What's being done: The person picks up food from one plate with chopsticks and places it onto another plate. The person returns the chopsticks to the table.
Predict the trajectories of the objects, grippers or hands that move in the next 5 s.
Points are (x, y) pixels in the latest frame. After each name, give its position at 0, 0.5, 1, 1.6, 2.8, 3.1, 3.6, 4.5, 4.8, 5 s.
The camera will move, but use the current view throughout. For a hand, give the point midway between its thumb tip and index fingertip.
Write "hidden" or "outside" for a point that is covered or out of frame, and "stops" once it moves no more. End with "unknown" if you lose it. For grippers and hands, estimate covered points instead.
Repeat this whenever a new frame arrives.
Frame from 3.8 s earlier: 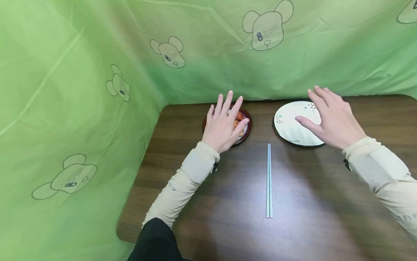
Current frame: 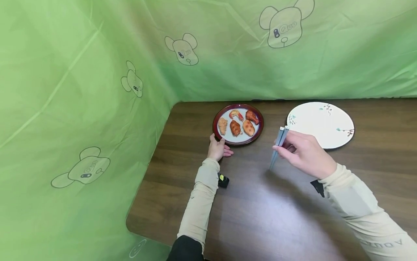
pair of light blue chopsticks: (278, 147) (276, 147) (273, 145) (272, 146) (276, 151) (278, 142) (262, 120) (251, 114) stops
right hand: (283, 150) (278, 146) (276, 144) (278, 147) (277, 155) (278, 146) (257, 119) (251, 112) stops

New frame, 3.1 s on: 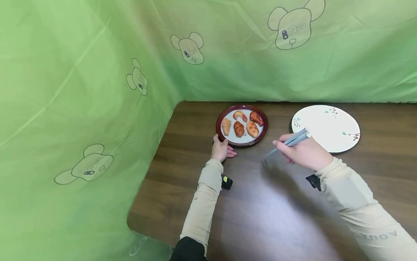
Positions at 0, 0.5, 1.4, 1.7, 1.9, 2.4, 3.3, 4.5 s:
pair of light blue chopsticks: (285, 145) (269, 122) (257, 116) (257, 116) (257, 116) (257, 118) (261, 118) (298, 112)
curled orange shrimp: (240, 115) (240, 115) (240, 115) (240, 115) (240, 115) (239, 116) (239, 113) (267, 105)
right hand: (283, 148) (262, 120) (256, 113) (257, 113) (256, 114) (256, 115) (258, 113) (294, 107)

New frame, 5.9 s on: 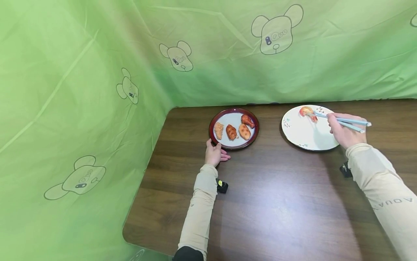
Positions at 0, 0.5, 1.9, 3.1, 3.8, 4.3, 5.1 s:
pair of light blue chopsticks: (339, 120) (337, 120) (325, 118) (275, 126) (271, 125) (270, 126) (269, 127)
right hand: (337, 115) (336, 116) (321, 114) (272, 123) (271, 125) (270, 128) (268, 127)

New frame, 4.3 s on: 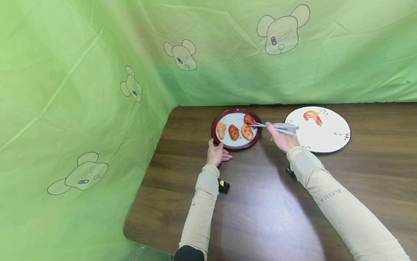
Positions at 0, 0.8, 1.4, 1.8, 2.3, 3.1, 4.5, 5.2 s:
pair of light blue chopsticks: (274, 127) (272, 128) (272, 129) (274, 129) (284, 130) (316, 129) (372, 142) (368, 143)
dark red-brown chicken drumstick: (250, 120) (250, 120) (250, 120) (251, 120) (256, 118) (281, 111) (334, 123) (334, 125)
right hand: (273, 129) (271, 128) (271, 127) (273, 128) (282, 128) (312, 127) (371, 140) (368, 142)

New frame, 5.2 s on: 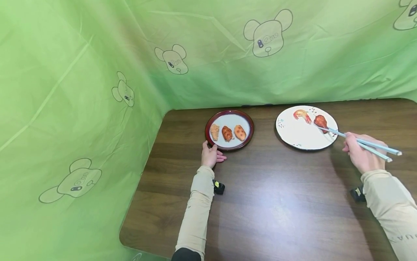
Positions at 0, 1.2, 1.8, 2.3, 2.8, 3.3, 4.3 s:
pair of light blue chopsticks: (353, 139) (355, 138) (359, 138) (338, 134) (293, 134) (250, 134) (232, 136)
right hand: (354, 138) (356, 135) (357, 131) (333, 130) (289, 131) (246, 132) (231, 134)

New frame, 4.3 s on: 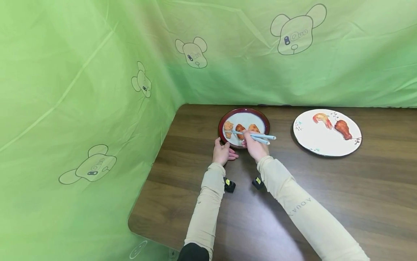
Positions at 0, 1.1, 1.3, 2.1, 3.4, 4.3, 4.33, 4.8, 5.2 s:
pair of light blue chopsticks: (248, 135) (245, 137) (247, 137) (249, 137) (267, 135) (321, 135) (323, 136) (339, 139) (341, 142)
pale breaded chicken piece: (228, 129) (228, 129) (228, 129) (228, 129) (241, 122) (287, 114) (289, 114) (304, 116) (307, 119)
right hand: (247, 133) (245, 134) (247, 134) (249, 135) (266, 133) (317, 131) (319, 131) (336, 135) (337, 138)

